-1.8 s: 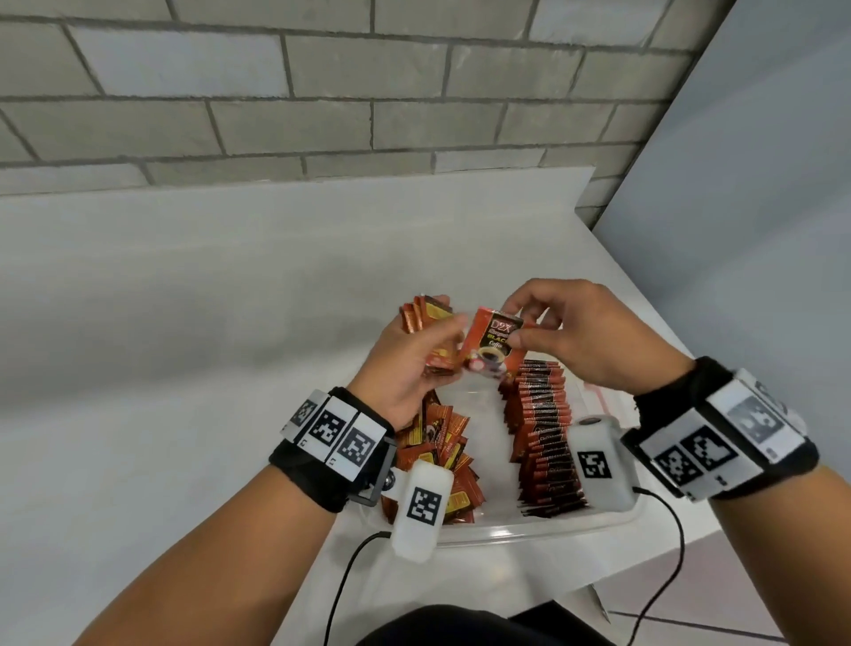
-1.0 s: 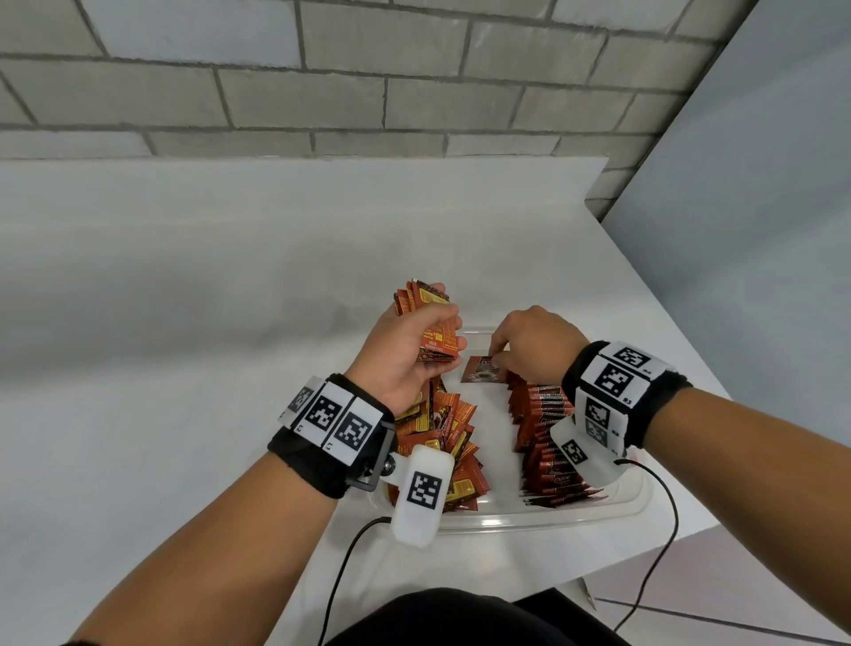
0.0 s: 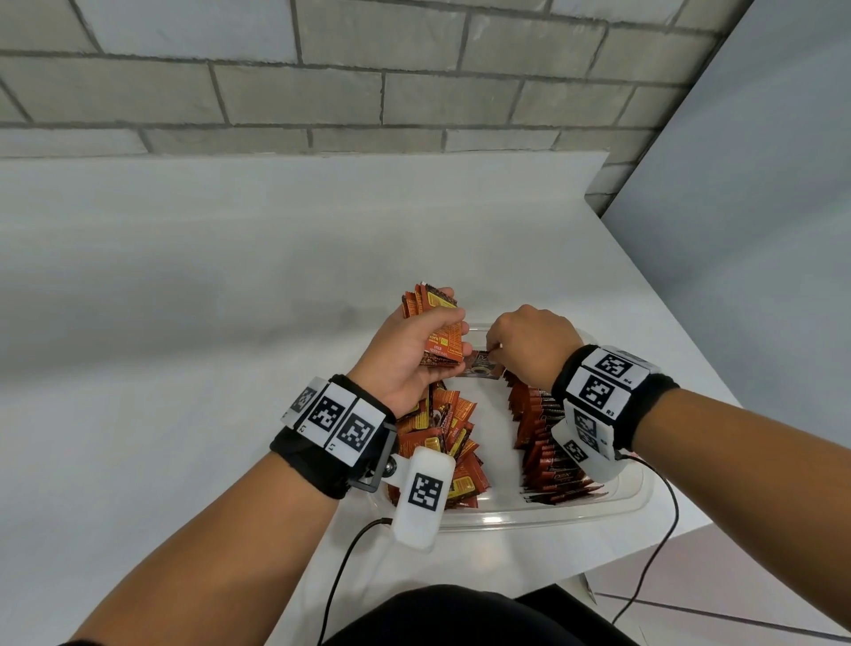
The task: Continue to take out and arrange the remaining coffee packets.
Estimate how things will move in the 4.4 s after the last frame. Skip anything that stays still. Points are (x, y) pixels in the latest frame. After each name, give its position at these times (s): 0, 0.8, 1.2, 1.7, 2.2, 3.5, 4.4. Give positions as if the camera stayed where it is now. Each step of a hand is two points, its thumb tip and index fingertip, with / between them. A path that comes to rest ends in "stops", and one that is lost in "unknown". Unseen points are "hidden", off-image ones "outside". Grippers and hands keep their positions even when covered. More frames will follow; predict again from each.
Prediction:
stack of orange coffee packets: (435, 324) (440, 329) (458, 340) (441, 316) (447, 321) (422, 307) (445, 321)
orange and black coffee packet: hidden hidden (504, 348) (495, 331) (498, 348) (478, 364) (486, 367)
left hand: (464, 310)/(462, 293) (452, 314)/(464, 305) (498, 344)/(506, 312) (478, 313)/(485, 308) (492, 337)/(494, 312) (454, 293)/(449, 293) (461, 309)/(465, 303)
right hand: (497, 348)/(492, 351) (491, 326)/(499, 335) (506, 329)/(502, 295) (505, 359)/(509, 353) (495, 322)/(480, 289) (505, 340)/(508, 347) (503, 316)/(503, 315)

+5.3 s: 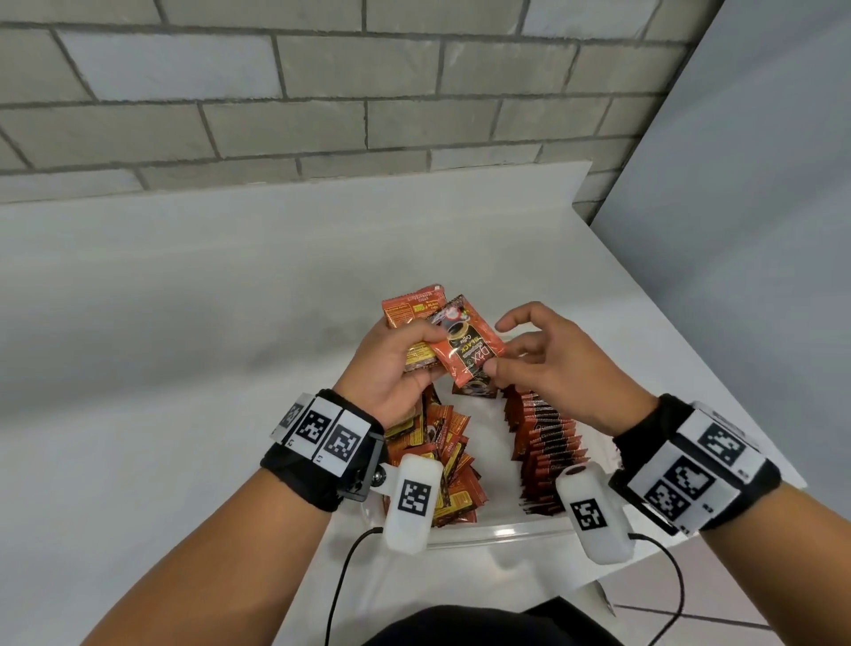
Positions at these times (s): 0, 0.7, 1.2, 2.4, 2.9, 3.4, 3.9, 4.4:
stack of orange coffee packets: (414, 320) (412, 329) (411, 330) (413, 333) (423, 335) (440, 333) (442, 361) (419, 338)
orange and black coffee packet: (464, 341) (504, 340) (473, 381) (472, 383) (479, 391) stops
orange and black coffee packet: hidden hidden hidden hidden (460, 351) (478, 344) (482, 335) (498, 315)
left hand: (449, 334)/(453, 308) (442, 315)/(437, 312) (436, 314)/(433, 312) (434, 312)/(435, 313) (470, 335)/(475, 315) (480, 322)/(490, 317) (480, 344)/(485, 326) (438, 311)/(442, 295)
right hand: (480, 368)/(493, 335) (520, 329)/(494, 311) (486, 367)/(470, 369) (485, 360)/(478, 360) (491, 329)/(487, 318) (499, 375)/(499, 361) (503, 335)/(490, 313) (518, 311)/(513, 298)

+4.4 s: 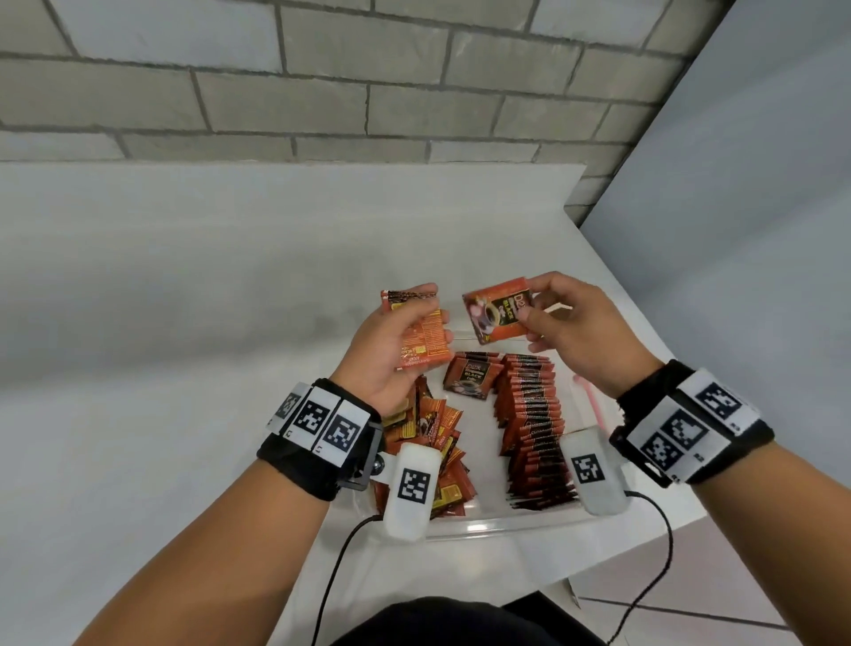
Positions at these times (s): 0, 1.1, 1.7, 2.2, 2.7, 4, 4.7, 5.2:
stack of orange coffee packets: (418, 330) (414, 330) (414, 330) (431, 334) (447, 334) (426, 335) (413, 334) (413, 336)
orange and black coffee packet: (500, 310) (464, 379) (463, 379) (469, 378) hidden hidden hidden hidden
orange and black coffee packet: hidden hidden hidden hidden (480, 370) (483, 367) (465, 380) (465, 379)
left hand: (439, 303)/(442, 288) (429, 301)/(435, 290) (430, 301)/(437, 292) (436, 314)/(449, 305) (493, 352)/(494, 326) (452, 311)/(449, 307) (433, 311)/(432, 309) (434, 314)/(434, 312)
right hand: (518, 308)/(514, 294) (484, 362)/(479, 363) (481, 359)/(480, 359) (495, 326)/(504, 333) (501, 352)/(502, 332) (501, 348)/(496, 343) (487, 388)/(485, 375) (494, 373)/(491, 369)

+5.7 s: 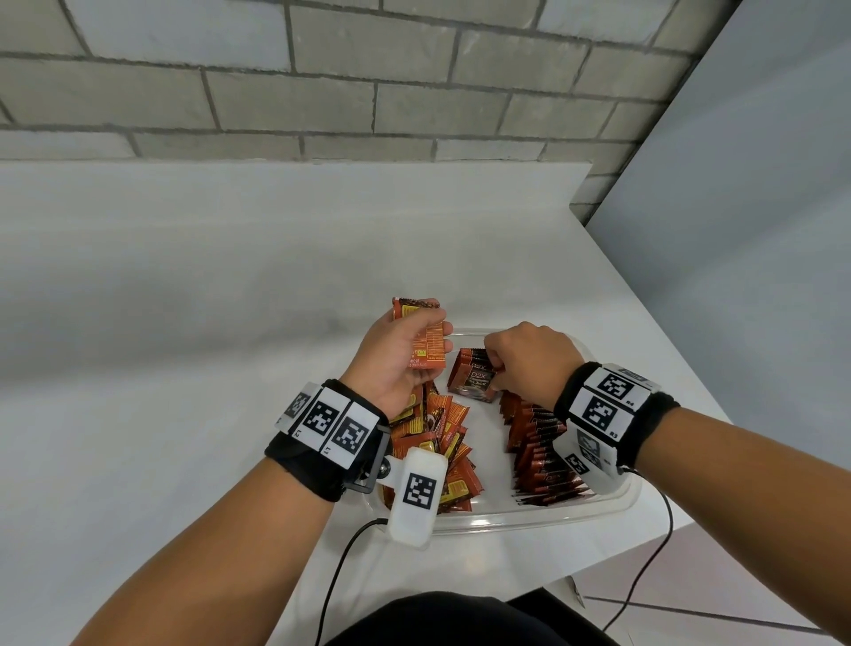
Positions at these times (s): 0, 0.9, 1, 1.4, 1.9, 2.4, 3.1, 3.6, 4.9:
stack of orange coffee packets: (423, 333) (435, 325) (437, 324) (436, 316) (438, 319) (417, 327) (418, 328) (419, 328) hidden
orange and black coffee packet: hidden (472, 351) (475, 354) (487, 322) (492, 330) (491, 350) (474, 381) (475, 381) (487, 396)
left hand: (443, 311)/(443, 309) (478, 334)/(481, 313) (483, 338)/(485, 317) (472, 306)/(481, 303) (481, 343)/(484, 319) (437, 314)/(440, 314) (438, 314)/(441, 314) (438, 313)/(441, 313) (485, 329)/(497, 337)
right hand: (492, 376)/(497, 361) (494, 320)/(491, 289) (494, 327)/(487, 308) (493, 365)/(497, 358) (512, 307)/(507, 280) (508, 337)/(507, 334) (491, 387)/(501, 379) (494, 374)/(508, 374) (513, 366)/(520, 356)

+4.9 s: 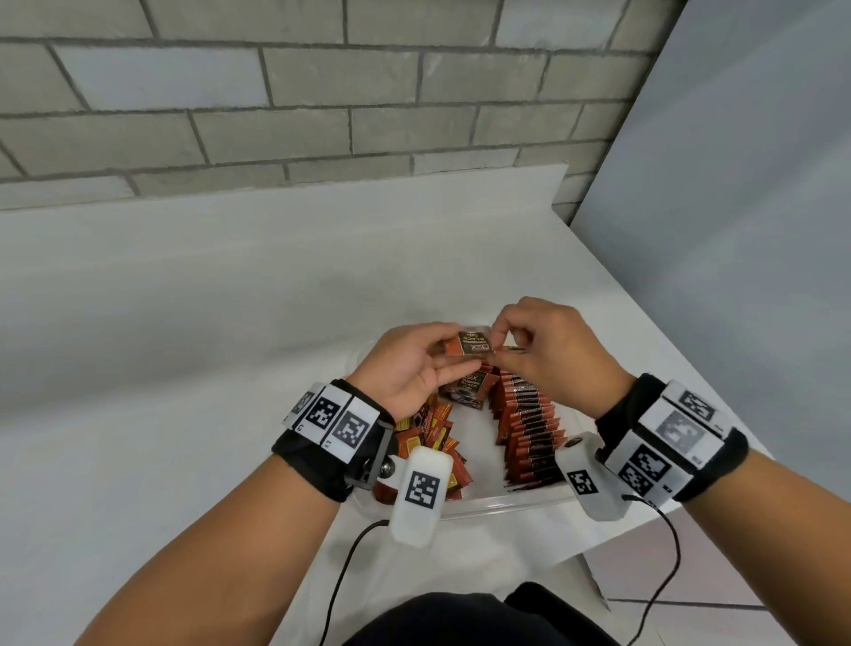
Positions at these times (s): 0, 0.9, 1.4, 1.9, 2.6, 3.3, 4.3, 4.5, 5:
orange and black coffee packet: (468, 344) (511, 319) (469, 384) (461, 383) (461, 379) (465, 386) (464, 394) stops
left hand: (458, 325)/(471, 331) (475, 327)/(474, 330) (452, 324)/(450, 350) (462, 330)/(459, 355) (459, 333)/(457, 353) (460, 335)/(457, 358) (462, 339)/(462, 360) stops
right hand: (487, 358)/(492, 348) (525, 316)/(519, 303) (481, 373)/(476, 367) (480, 390)/(477, 383) (479, 364)/(478, 363) (492, 363)/(493, 358) (485, 376)/(500, 375) (480, 383)/(493, 378) (480, 393)/(493, 385)

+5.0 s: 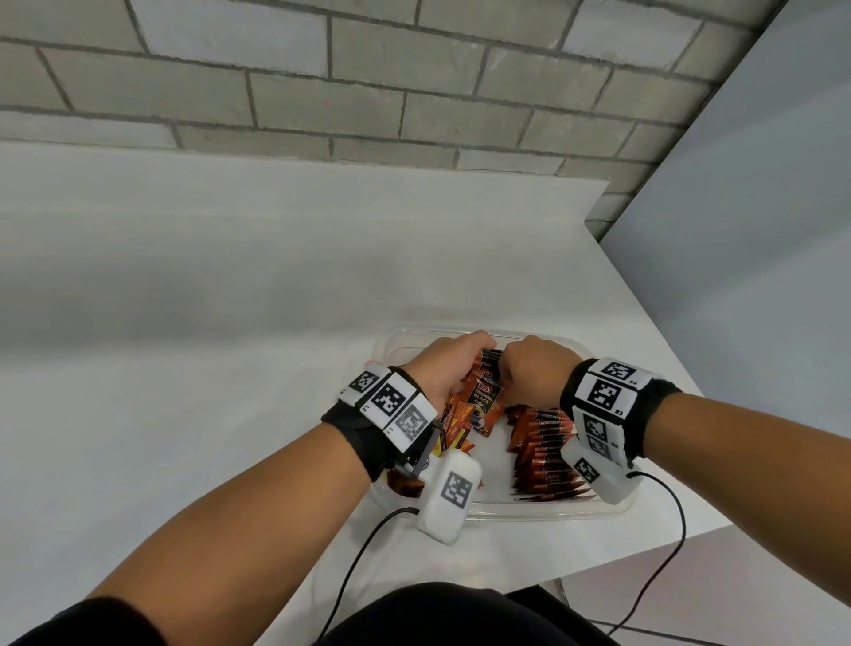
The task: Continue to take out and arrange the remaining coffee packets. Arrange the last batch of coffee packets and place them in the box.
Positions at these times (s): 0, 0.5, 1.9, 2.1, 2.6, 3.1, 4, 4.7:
bunch of orange coffee packets: hidden hidden (411, 390) (411, 390) (411, 388) (415, 394) (410, 399) (503, 340)
left hand: (495, 342)/(496, 361) (495, 340)/(494, 359) (387, 356)/(386, 330) (386, 359)/(384, 332) (387, 359)/(384, 331) (387, 359)/(384, 331) (387, 358)/(384, 330) (448, 306)/(441, 304)
right hand: (500, 398)/(515, 391) (507, 377)/(514, 374) (440, 395)/(462, 397) (425, 381)/(448, 388) (420, 368)/(427, 383) (413, 394)/(416, 387) (394, 414)/(397, 389) (505, 344)/(499, 313)

